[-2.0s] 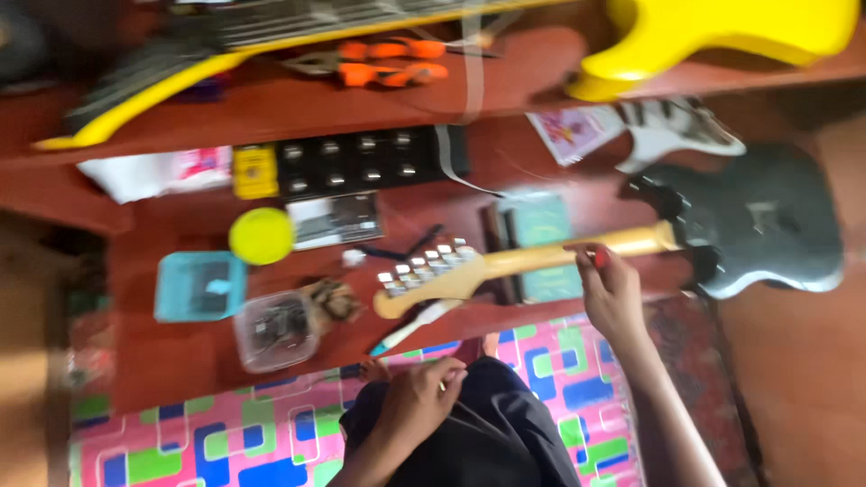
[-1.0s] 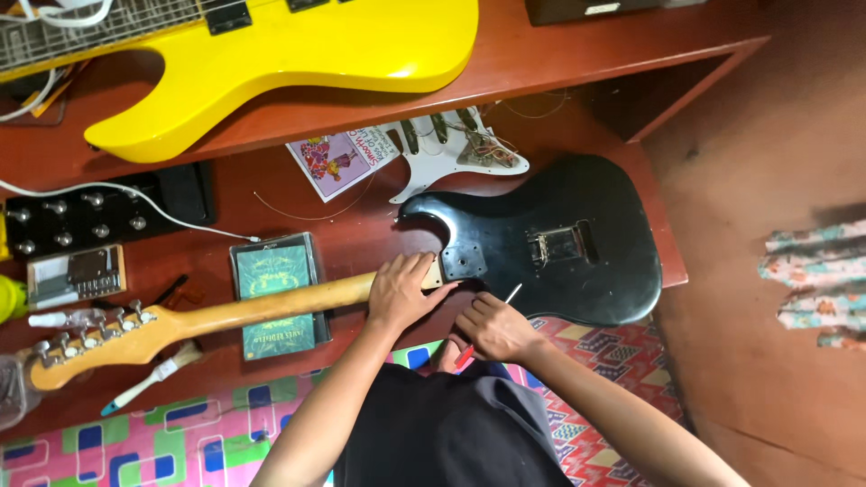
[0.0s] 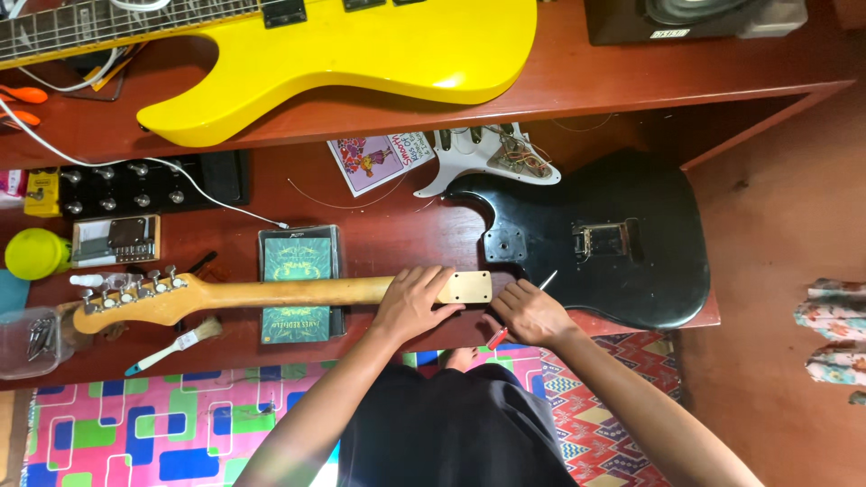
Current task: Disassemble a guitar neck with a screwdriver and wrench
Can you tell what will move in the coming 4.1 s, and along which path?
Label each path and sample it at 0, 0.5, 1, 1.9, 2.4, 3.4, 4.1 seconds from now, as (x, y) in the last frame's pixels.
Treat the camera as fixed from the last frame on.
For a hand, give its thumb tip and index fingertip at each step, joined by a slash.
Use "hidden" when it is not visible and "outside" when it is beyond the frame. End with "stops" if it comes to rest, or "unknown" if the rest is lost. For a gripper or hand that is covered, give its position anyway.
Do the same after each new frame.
wooden guitar neck: (291, 294) (306, 292) (329, 288) (363, 286) (375, 289) (402, 283) (404, 277)
red-handled screwdriver: (518, 313) (521, 317) (497, 339) (382, 303) (418, 305) (406, 267) (415, 260)
green box with gold lettering: (296, 288) (296, 288) (296, 288) (296, 288) (296, 288) (296, 288) (296, 313)
left hand: (459, 307)/(452, 270) (467, 300)/(458, 263) (492, 290)/(481, 251) (150, 326)/(133, 323) (197, 307)/(202, 291) (348, 334)/(314, 320) (282, 338)/(273, 345)
right hand: (487, 323)/(502, 311) (489, 331)/(502, 314) (470, 349)/(477, 336) (374, 318)/(363, 275) (408, 302)/(403, 279) (381, 301)/(393, 269) (387, 296)/(405, 267)

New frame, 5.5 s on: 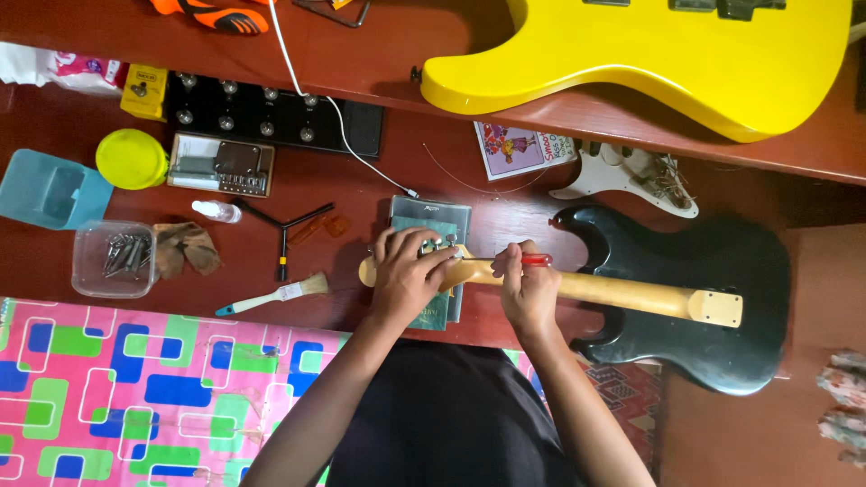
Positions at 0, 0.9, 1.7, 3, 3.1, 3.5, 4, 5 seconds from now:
red-handled screwdriver: (514, 260) (507, 264) (512, 262) (497, 255) (493, 254) (487, 246) (485, 256) (483, 257)
left hand: (452, 261)/(455, 254) (454, 261)/(453, 252) (454, 259)/(454, 251) (503, 267)/(508, 246) (492, 264)/(501, 253) (489, 256)/(492, 245) (500, 267)/(500, 246) (484, 251)/(497, 245)
right hand: (517, 246)/(500, 262) (505, 253)/(495, 269) (506, 250)/(497, 267) (488, 259)/(495, 245) (478, 261)/(496, 238) (483, 260)/(498, 230) (475, 263)/(485, 247) (473, 266)/(492, 248)

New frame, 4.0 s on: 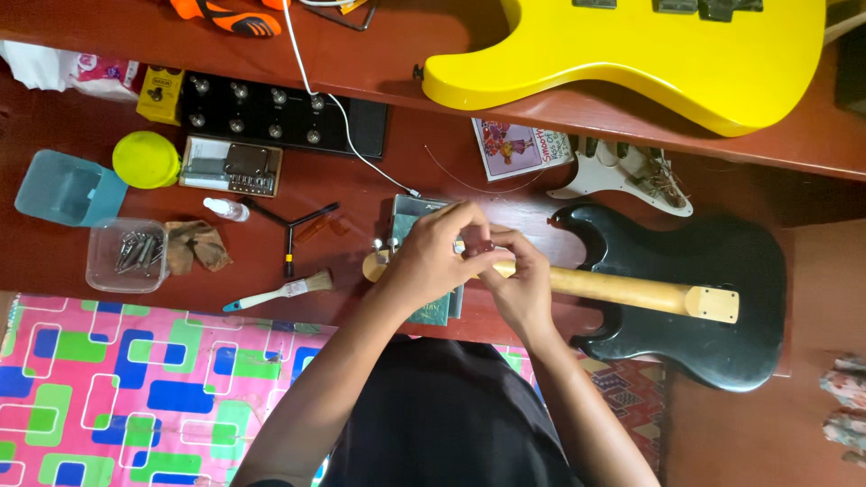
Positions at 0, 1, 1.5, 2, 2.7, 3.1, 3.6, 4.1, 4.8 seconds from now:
red-handled screwdriver: (482, 248) (480, 248) (494, 248) (515, 242) (538, 262) (542, 269) (189, 269) (244, 302) (323, 349)
blue plastic container: (69, 189) (69, 189) (69, 189) (69, 189) (69, 189) (69, 189) (69, 189) (60, 181) (291, 321)
left hand: (495, 254)/(495, 234) (479, 238)/(492, 232) (491, 249)/(497, 236) (460, 258)/(462, 254) (466, 256)/(464, 253) (411, 269)/(412, 264) outside (8, 202)/(6, 198) (226, 310)/(230, 308)
right hand: (472, 255)/(481, 238) (470, 257)/(488, 239) (488, 251)/(490, 235) (511, 248)/(506, 214) (538, 264)/(539, 248) (536, 259)/(522, 254) (167, 277)/(178, 277) (78, 197)/(105, 200) (304, 348)/(331, 330)

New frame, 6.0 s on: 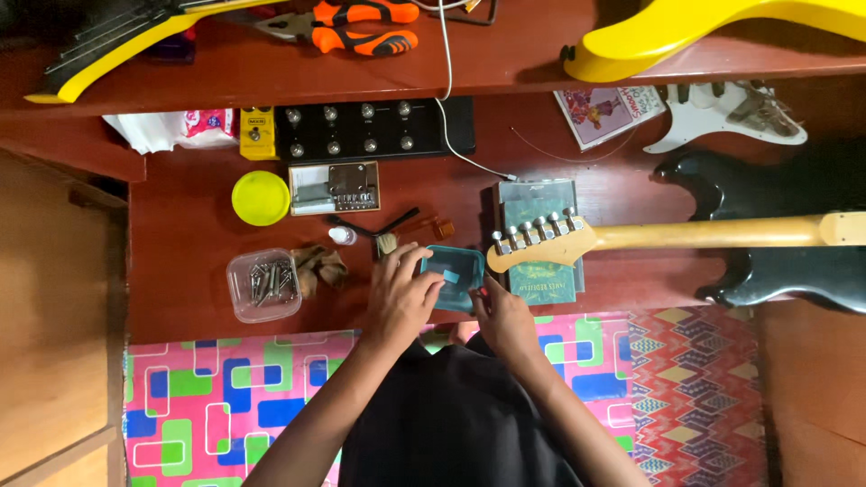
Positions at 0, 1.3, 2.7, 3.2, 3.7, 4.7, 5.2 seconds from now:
red-handled screwdriver: (482, 292) (640, 227) (600, 221) (616, 222) (599, 212) (606, 226) (615, 216)
white and teal paintbrush: (386, 264) (406, 275) stops
left hand: (441, 279)/(437, 280) (572, 237)/(575, 234) (633, 223)/(635, 209) (642, 226)/(642, 211) (641, 218)/(634, 200) (643, 223)/(650, 207) (654, 218)/(658, 201)
right hand: (472, 297)/(479, 287) (639, 209)/(625, 243) (605, 225)/(605, 207) (600, 232)/(602, 217) (599, 226)/(615, 194) (597, 232)/(613, 221) (612, 226)/(627, 198)

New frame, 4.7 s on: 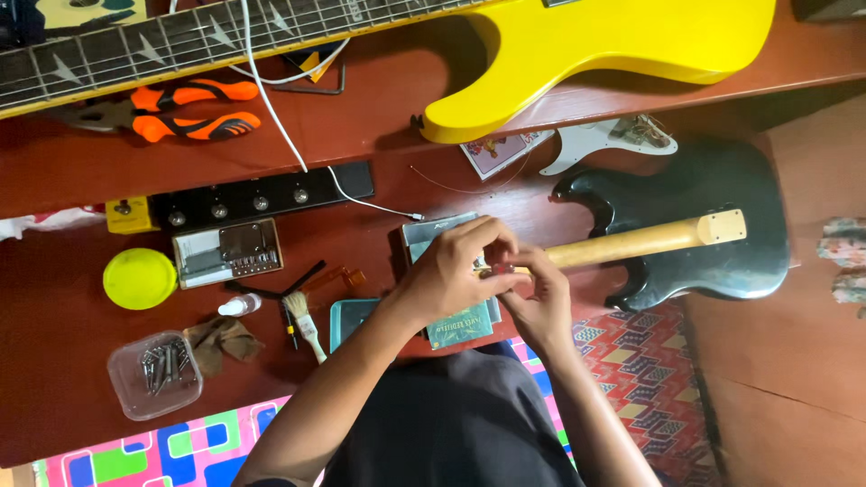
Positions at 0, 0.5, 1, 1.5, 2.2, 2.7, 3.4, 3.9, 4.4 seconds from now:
red-handled screwdriver: (498, 266) (501, 259) (539, 260) (556, 268) (553, 279) (525, 276) (523, 278) (495, 277) (480, 268)
left hand: (518, 274)/(520, 261) (527, 268)/(528, 252) (478, 275)/(484, 262) (474, 269)/(476, 275) (384, 322)/(384, 324) (375, 324)/(374, 326) (357, 331)/(360, 330) (473, 283)/(488, 260) (503, 281)/(495, 251)
right hand: (491, 273)/(504, 261) (501, 268)/(508, 242) (532, 264)/(540, 240) (556, 272)/(567, 266) (561, 276)/(553, 271) (526, 274)/(528, 270) (520, 277)/(524, 273) (485, 283)/(494, 264) (482, 275)/(488, 257)

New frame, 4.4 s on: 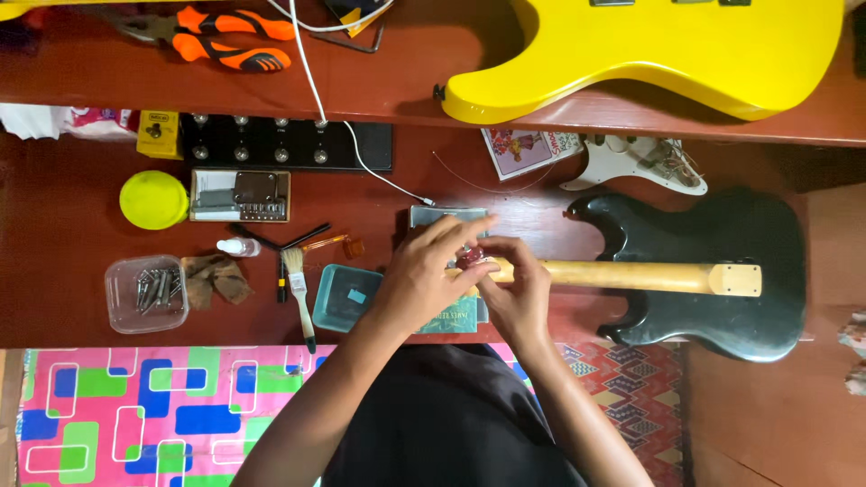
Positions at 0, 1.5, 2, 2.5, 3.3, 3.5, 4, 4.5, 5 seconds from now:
red-handled screwdriver: (472, 257) (479, 256) (495, 255) (517, 250) (550, 266) (543, 291) (491, 292) (485, 288) (472, 278)
left hand: (490, 271)/(488, 239) (492, 263)/(489, 239) (508, 260)/(509, 244) (463, 269)/(468, 254) (462, 270)/(460, 269) (430, 277)/(427, 275) (334, 304)/(332, 300) (337, 306)/(333, 302) (390, 275)/(404, 250)
right hand: (472, 265)/(482, 247) (460, 261)/(469, 247) (481, 264)/(498, 242) (504, 259)/(500, 240) (554, 269)/(559, 260) (559, 290)/(554, 283) (503, 292)/(501, 287) (500, 289)/(500, 285) (461, 276)/(464, 260)

